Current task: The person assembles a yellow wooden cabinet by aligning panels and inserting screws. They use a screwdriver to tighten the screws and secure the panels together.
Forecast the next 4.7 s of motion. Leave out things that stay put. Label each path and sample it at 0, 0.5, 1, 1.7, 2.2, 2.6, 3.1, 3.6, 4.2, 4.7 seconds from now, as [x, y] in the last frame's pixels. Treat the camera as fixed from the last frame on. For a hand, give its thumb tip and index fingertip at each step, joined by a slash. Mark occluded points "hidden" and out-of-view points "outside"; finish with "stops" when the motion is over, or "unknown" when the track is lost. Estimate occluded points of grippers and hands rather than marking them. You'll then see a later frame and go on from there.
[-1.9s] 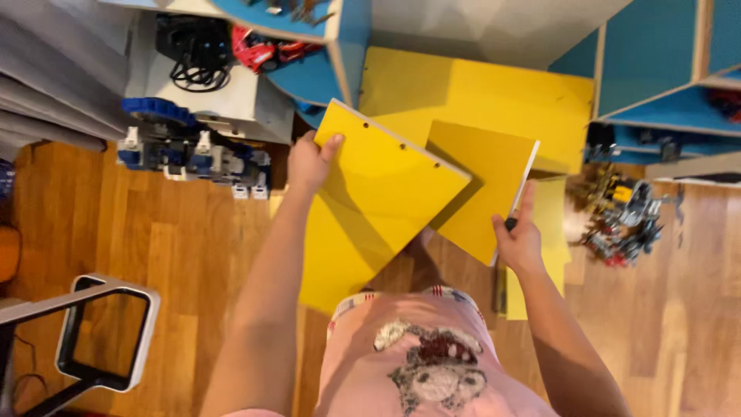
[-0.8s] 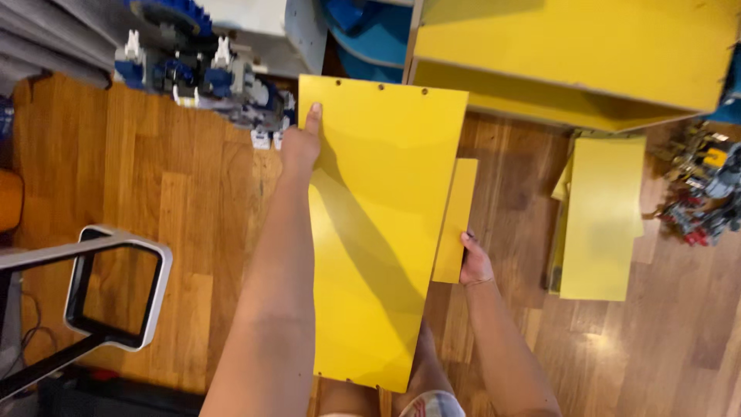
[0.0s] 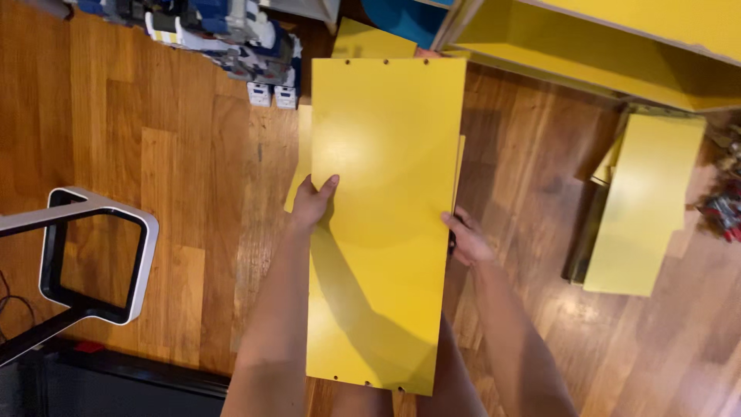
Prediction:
long yellow panel with holes: [380, 226] [374, 169] [371, 159] [354, 207] stops
small yellow panel: [460, 174] [429, 144] [419, 129] hidden hidden hidden hidden hidden hidden hidden
black screwdriver: [453, 237] [418, 198] [419, 188] [421, 172] [572, 221] [700, 231] [740, 212] outside [689, 46] [691, 181]
yellow cabinet frame: [596, 44] [596, 44] [596, 44] [596, 44] [596, 44] [596, 44] [532, 88] [571, 75] outside [731, 109]
left hand: [337, 176]/[333, 169] [340, 145]/[329, 140] [341, 129]/[332, 120] [402, 171]/[396, 158] [511, 221]/[500, 200] [612, 222]/[604, 197] [548, 132]/[557, 132] [556, 149]/[558, 161] [497, 103]/[453, 103] [471, 155]/[458, 148]
right hand: [444, 214]/[437, 205] [411, 176]/[410, 175] [404, 155]/[407, 156] [430, 149]/[425, 154] [613, 221]/[598, 219] [712, 241]/[704, 230] outside outside [686, 53]/[673, 77] [696, 180]/[676, 183]

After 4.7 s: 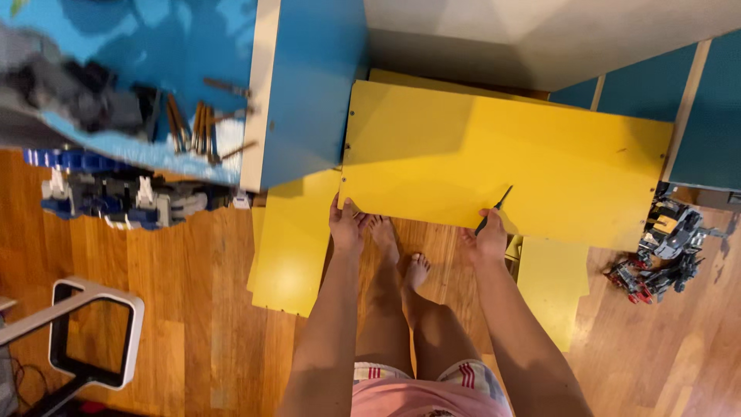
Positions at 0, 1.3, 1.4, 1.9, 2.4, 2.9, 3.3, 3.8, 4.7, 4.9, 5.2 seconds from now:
black screwdriver: [492, 212] [360, 204] [359, 203] [363, 202] [391, 151] hidden hidden hidden hidden [367, 157] [371, 164]
yellow cabinet frame: [500, 164] [481, 175] [476, 175] [493, 186] stops
left hand: [347, 201]/[343, 194] [361, 226]/[356, 209] [362, 226]/[356, 208] [364, 228]/[355, 210] [379, 210]/[370, 183] [386, 206]/[378, 177] [386, 205]/[378, 176] [385, 206]/[380, 177] [374, 167]/[358, 152] [369, 162]/[367, 153] [374, 171]/[373, 161]
right hand: [495, 211]/[484, 213] [364, 209]/[371, 208] [364, 205]/[372, 207] [367, 203]/[369, 209] [380, 147]/[385, 142] [362, 156]/[373, 143] [356, 148]/[369, 140] [358, 150]/[371, 146] [357, 168]/[354, 158] [350, 161]/[355, 144] [357, 156]/[355, 159]

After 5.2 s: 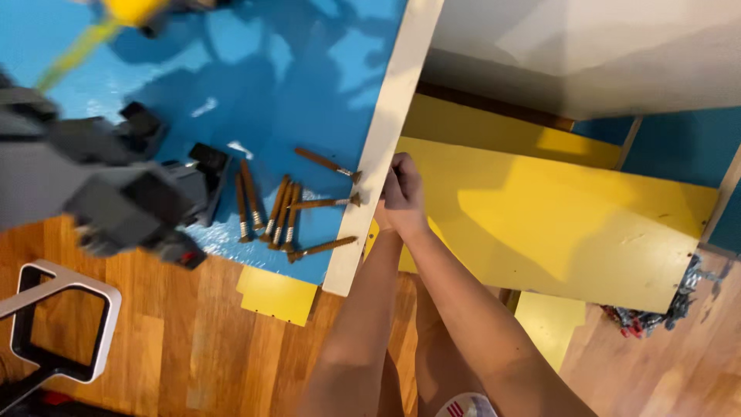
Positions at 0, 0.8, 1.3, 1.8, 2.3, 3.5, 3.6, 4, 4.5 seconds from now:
right hand: [387, 167]/[383, 168] [391, 159]/[383, 163] [393, 156]/[383, 174] [396, 165]/[391, 161] [385, 174]/[392, 160] [397, 155]/[389, 160] [395, 150]/[381, 159] [393, 163]/[387, 163] [395, 168]/[387, 167]

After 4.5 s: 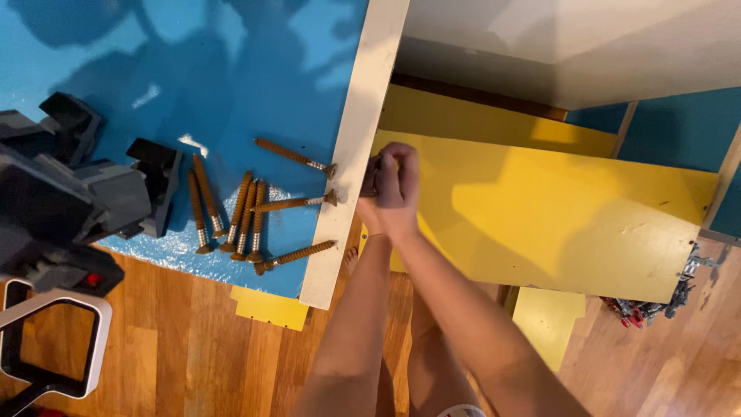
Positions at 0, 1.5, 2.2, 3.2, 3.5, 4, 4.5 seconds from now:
black screwdriver: [374, 168] [490, 295] [492, 297] [521, 257] [511, 264] [491, 274] [416, 232]
yellow cabinet frame: [530, 214] [537, 217] [510, 229] [506, 204] [507, 206] [516, 199] [513, 223]
left hand: [381, 165]/[382, 158] [384, 227]/[361, 209] [348, 258]/[335, 254] [372, 282]/[361, 278] [373, 278]/[362, 269] [381, 263]/[369, 252] [358, 249]/[350, 235]
right hand: [386, 161]/[378, 160] [526, 276]/[512, 279] [528, 276]/[510, 278] [543, 238]/[534, 239] [529, 245]/[528, 243] [513, 244]/[504, 247] [414, 240]/[424, 225]

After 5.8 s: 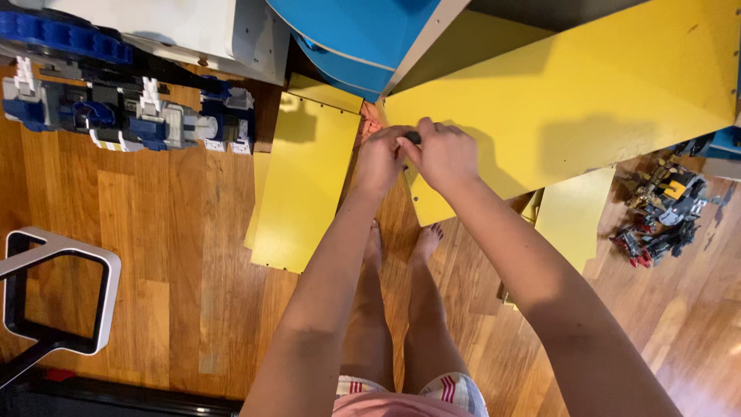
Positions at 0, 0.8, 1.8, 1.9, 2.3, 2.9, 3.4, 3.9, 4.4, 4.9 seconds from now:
black screwdriver: [410, 138] [399, 136] [404, 127] [404, 128] [406, 135] [390, 131] [400, 133] [400, 137] [390, 131] [396, 136]
left hand: [404, 148]/[409, 134] [407, 142]/[402, 134] [403, 142]/[407, 132] [404, 139]/[406, 132] [405, 147]/[410, 128] [392, 133]/[396, 136] [402, 139]/[403, 134] [404, 141]/[404, 137] [396, 145]/[401, 139] [396, 149]/[402, 131]
right hand: [401, 141]/[424, 136] [408, 146]/[413, 130] [405, 133]/[428, 137] [403, 134]/[421, 133] [415, 151]/[427, 132] [385, 117]/[385, 133] [393, 128]/[397, 124] [389, 127]/[395, 128] [386, 123]/[391, 138] [396, 145]/[411, 130]

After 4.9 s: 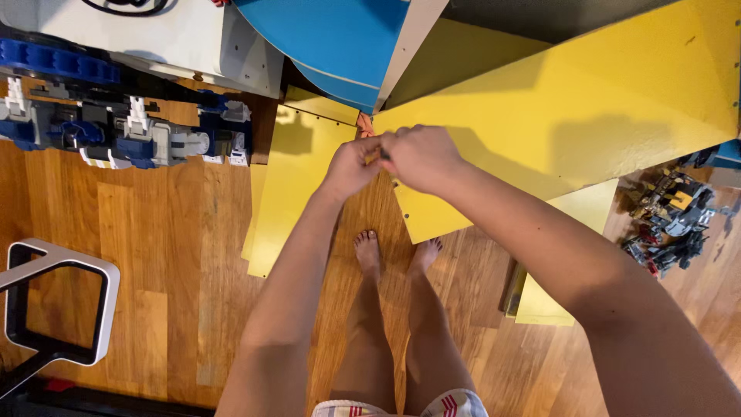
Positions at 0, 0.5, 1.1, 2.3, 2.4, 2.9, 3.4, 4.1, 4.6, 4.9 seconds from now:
left hand: [385, 164]/[391, 147] [389, 157]/[393, 150] [389, 154]/[392, 145] [389, 156]/[391, 138] [385, 159]/[389, 140] [382, 150]/[390, 141] [383, 160]/[385, 150] [386, 158]/[387, 139] [384, 150]/[383, 140] [380, 156]/[387, 146]
right hand: [382, 162]/[398, 146] [383, 148]/[412, 157] [394, 156]/[398, 140] [391, 160]/[401, 148] [397, 159]/[396, 145] [377, 139]/[414, 149] [394, 156]/[384, 144] [399, 155]/[394, 140] [384, 149]/[384, 138] [388, 157]/[373, 151]

